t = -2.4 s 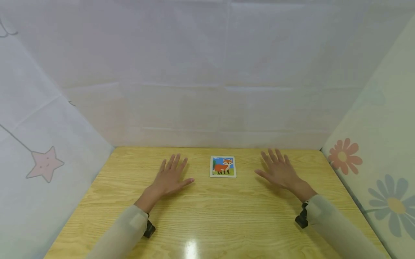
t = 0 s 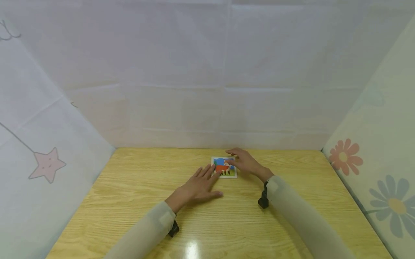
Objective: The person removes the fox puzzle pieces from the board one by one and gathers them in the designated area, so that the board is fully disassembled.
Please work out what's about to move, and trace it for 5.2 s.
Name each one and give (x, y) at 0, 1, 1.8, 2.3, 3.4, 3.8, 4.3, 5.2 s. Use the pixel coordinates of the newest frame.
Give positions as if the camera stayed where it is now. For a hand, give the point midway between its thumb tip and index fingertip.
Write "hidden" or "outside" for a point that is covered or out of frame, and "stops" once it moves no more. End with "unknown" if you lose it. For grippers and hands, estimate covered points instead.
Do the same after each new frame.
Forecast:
right hand: (221, 157) (217, 157) (213, 160) stops

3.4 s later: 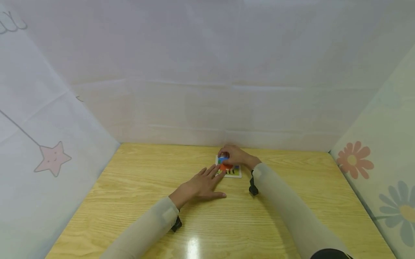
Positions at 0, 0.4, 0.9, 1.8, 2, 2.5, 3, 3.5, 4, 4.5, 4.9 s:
right hand: (215, 160) (215, 160) (215, 160) (215, 160) (215, 160) (215, 159) (215, 159) (215, 158) (215, 157) (218, 157) (224, 156)

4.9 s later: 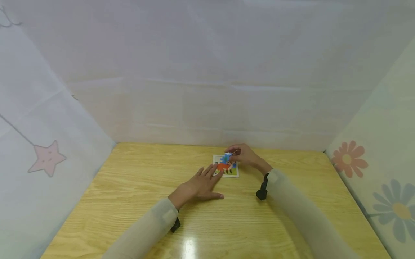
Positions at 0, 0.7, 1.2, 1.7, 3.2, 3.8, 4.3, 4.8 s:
blue sky and tree puzzle piece: (226, 158) (241, 156) (251, 158) (259, 160) stops
right hand: (222, 155) (236, 155) (245, 157) (252, 158) (254, 161) (254, 161) (246, 157) (233, 155)

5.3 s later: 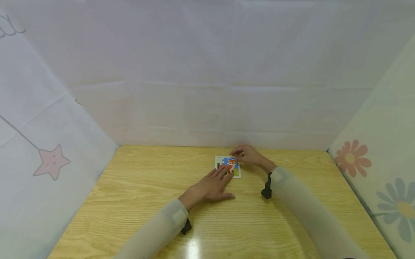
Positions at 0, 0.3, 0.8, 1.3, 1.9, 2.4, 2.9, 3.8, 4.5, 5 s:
blue puzzle piece with fox ear: (226, 160) (226, 160) (226, 160) (226, 161) (226, 161) (227, 160) (227, 160) (228, 156) (236, 157) (245, 157)
right hand: (227, 157) (225, 157) (222, 160) (221, 160) (221, 161) (221, 159) (221, 159) (223, 155) (231, 155) (239, 156)

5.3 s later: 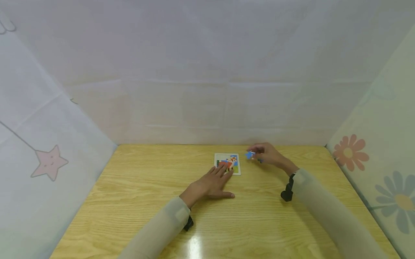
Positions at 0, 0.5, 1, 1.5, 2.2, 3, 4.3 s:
blue puzzle piece with fox ear: (250, 155) (260, 156) (268, 157) (272, 159) (272, 158) (270, 159) hidden
right hand: (244, 153) (254, 155) (262, 156) (266, 157) (266, 157) (265, 158) (245, 155)

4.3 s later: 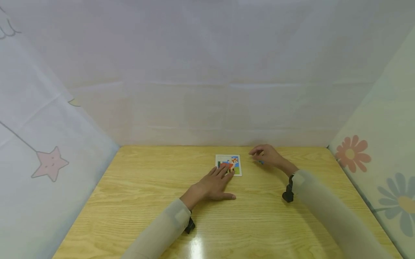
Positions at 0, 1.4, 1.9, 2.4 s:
right hand: (246, 156) (227, 159) stops

